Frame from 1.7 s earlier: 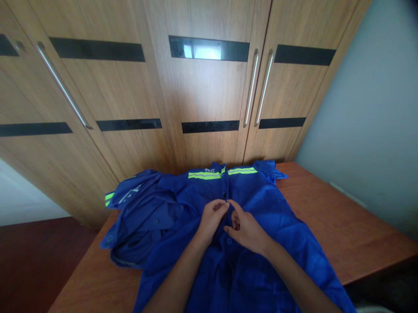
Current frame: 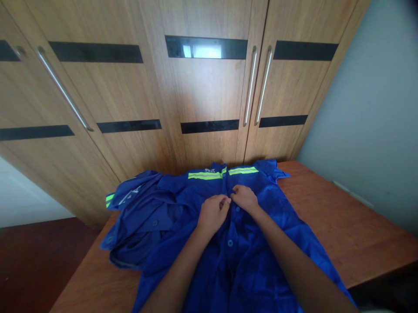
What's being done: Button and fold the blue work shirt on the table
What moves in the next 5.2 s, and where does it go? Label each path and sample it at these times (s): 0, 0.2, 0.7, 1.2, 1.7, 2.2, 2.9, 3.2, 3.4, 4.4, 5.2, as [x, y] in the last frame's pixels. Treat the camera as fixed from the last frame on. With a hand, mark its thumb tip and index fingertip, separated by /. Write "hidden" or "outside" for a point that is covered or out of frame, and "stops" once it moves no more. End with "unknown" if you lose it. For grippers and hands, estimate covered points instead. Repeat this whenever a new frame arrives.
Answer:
left hand: [228, 201]/[230, 204] [224, 194]/[224, 193] [224, 194]/[224, 191] [225, 200]/[227, 196] [224, 185]/[223, 186] [222, 185]/[221, 186] [226, 189]/[229, 187] [226, 189]/[230, 189] [225, 189]/[230, 189] [228, 187]/[228, 188] [226, 192]/[229, 187]
right hand: [233, 195]/[232, 193] [232, 192]/[231, 193] [233, 189]/[232, 187] [232, 189]/[231, 187] [231, 192]/[228, 191] [233, 188]/[231, 186] [232, 191]/[231, 189] [231, 195]/[230, 190] [231, 197]/[230, 189] [227, 202]/[226, 188] [231, 192]/[230, 192]

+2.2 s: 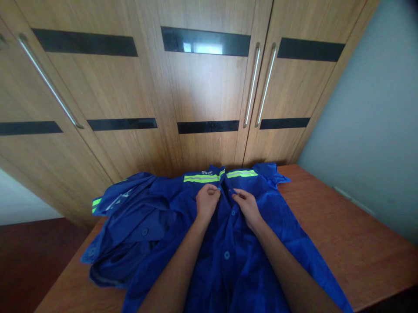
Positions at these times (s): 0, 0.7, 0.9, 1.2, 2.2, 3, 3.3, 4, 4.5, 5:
blue work shirt with reflective stripes: [232, 245] [231, 245] [231, 246] [231, 246] [231, 247] [231, 247] [231, 247] [229, 254] stops
left hand: [219, 191]/[219, 191] [224, 194]/[227, 193] [224, 195]/[228, 194] [223, 195]/[228, 194] [226, 193]/[226, 193] [223, 198]/[227, 192] [224, 196]/[228, 192] [226, 225]/[236, 226] [218, 197]/[224, 190] [225, 194]/[226, 194]
right hand: [232, 194]/[229, 192] [230, 198]/[229, 194] [228, 201]/[228, 195] [229, 203]/[228, 195] [224, 209]/[224, 193] [229, 198]/[228, 198] [232, 193]/[231, 198] [232, 200]/[233, 202] [233, 202]/[229, 196] [234, 201]/[230, 193]

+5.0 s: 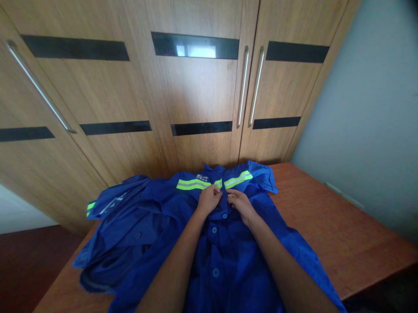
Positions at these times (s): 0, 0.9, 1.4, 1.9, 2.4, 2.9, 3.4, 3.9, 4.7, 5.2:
left hand: [220, 194]/[221, 194] [212, 190]/[214, 189] [220, 193]/[221, 193] [223, 195]/[225, 195] [220, 193]/[224, 191] [221, 195]/[225, 194] [223, 194]/[223, 196] stops

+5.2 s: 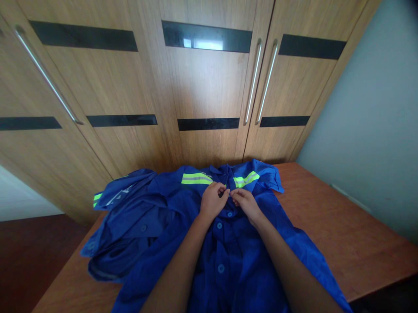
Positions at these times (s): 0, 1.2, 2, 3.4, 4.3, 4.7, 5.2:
blue work shirt with reflective stripes: [227, 248] [226, 240] [226, 241] [226, 242] [227, 242] [226, 240] [225, 236]
left hand: [226, 192]/[227, 192] [228, 172]/[226, 169] [213, 177]/[215, 175] [219, 176]/[220, 176] [218, 180]/[221, 179] [222, 190]/[227, 190] [218, 162]/[214, 159]
right hand: [231, 193]/[230, 197] [232, 180]/[230, 175] [222, 181]/[217, 176] [218, 189]/[219, 175] [224, 178]/[222, 185] [221, 172]/[223, 166] [235, 162]/[234, 155]

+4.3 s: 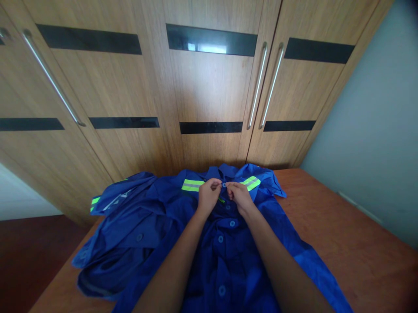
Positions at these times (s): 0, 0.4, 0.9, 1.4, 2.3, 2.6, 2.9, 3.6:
blue work shirt with reflective stripes: [229, 254] [228, 251] [227, 246] [230, 245] [227, 234] [229, 240] [228, 243] [228, 253]
left hand: [220, 186]/[223, 185] [224, 197]/[230, 197] [221, 167]/[216, 164] [206, 162]/[203, 166] [212, 174]/[215, 167] [213, 219]/[217, 212] [210, 226]/[214, 215] [134, 294]/[130, 273]
right hand: [226, 184]/[224, 191] [223, 177]/[226, 170] [238, 167]/[237, 160] [258, 173]/[252, 169] [238, 165]/[230, 157] [230, 194]/[225, 184] [214, 206]/[210, 194] [227, 306]/[219, 264]

